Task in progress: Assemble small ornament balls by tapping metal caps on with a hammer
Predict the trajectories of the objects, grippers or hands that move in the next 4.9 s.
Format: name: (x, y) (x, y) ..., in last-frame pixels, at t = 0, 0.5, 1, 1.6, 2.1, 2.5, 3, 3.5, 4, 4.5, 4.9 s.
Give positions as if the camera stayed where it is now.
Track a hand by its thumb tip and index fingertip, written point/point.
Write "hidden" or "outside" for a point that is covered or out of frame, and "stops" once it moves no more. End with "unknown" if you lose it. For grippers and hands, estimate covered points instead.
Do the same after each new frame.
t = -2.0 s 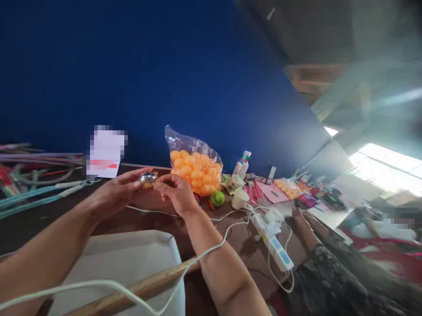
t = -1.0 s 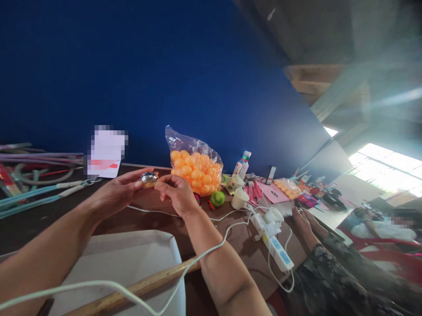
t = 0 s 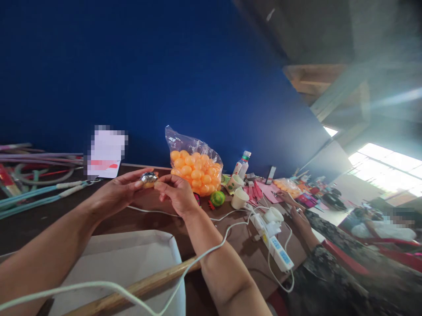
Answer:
left hand: (145, 182)/(151, 171) (146, 181)/(152, 171) (145, 181)/(151, 170) (146, 180)/(152, 169) (145, 178)/(150, 166) (147, 176)/(150, 163) (147, 177)/(149, 163) (144, 176)/(148, 164) (145, 177)/(149, 164) (141, 174)/(145, 163) (142, 175)/(145, 163)

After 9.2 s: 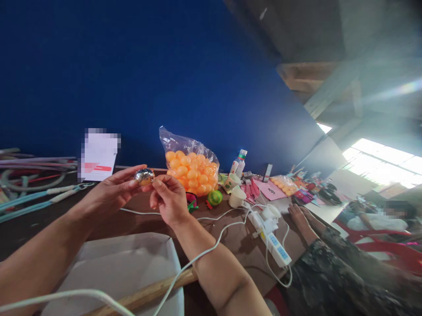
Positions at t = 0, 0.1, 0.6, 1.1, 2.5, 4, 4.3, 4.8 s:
orange ball with shiny metal cap: (144, 177) (144, 177) (143, 176) (144, 177) (144, 177) (146, 179) (134, 172) (128, 169)
wooden hammer stick: (144, 295) (144, 295) (144, 295) (144, 295) (144, 295) (144, 295) (144, 295) (154, 251)
left hand: (138, 180)/(143, 167) (138, 179)/(142, 167) (137, 178)/(142, 166) (137, 180)/(142, 166) (138, 181)/(142, 168) (142, 183)/(147, 171) (130, 174)/(132, 164) (124, 170)/(124, 162)
right hand: (156, 180)/(154, 183) (154, 181)/(153, 183) (150, 183)/(151, 182) (152, 180)/(153, 182) (151, 180)/(153, 182) (149, 179)/(156, 181) (144, 202)/(148, 194) outside/(119, 307)

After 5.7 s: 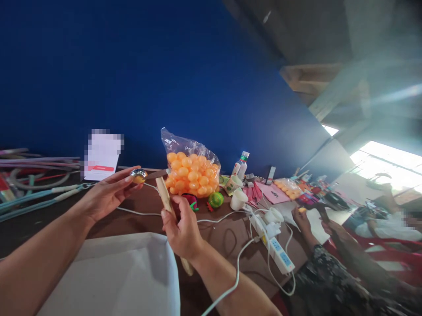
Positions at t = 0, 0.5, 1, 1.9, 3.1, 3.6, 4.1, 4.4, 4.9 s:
wooden hammer stick: (174, 226) (170, 239) (174, 235) (174, 231) stops
left hand: (133, 178)/(137, 168) (133, 177)/(138, 169) (138, 180)/(144, 172) (138, 180)/(145, 173) stops
right hand: (162, 213)/(167, 201) (161, 211)/(151, 210) (164, 208)/(158, 213) (163, 209)/(161, 219) (161, 214)/(155, 207) stops

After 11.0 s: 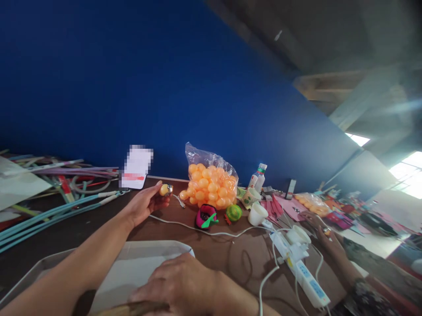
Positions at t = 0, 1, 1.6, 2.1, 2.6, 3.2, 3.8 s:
wooden hammer stick: (135, 309) (159, 307) stops
magenta pouch with green clip: (206, 216) (201, 220) (203, 220) (201, 219) (199, 214) stops
right hand: outside/(130, 304) (207, 216)/(204, 217) (207, 219)/(205, 218) (209, 218)/(206, 219) (208, 215)/(205, 216) (203, 220)/(201, 219) (204, 214)/(202, 217)

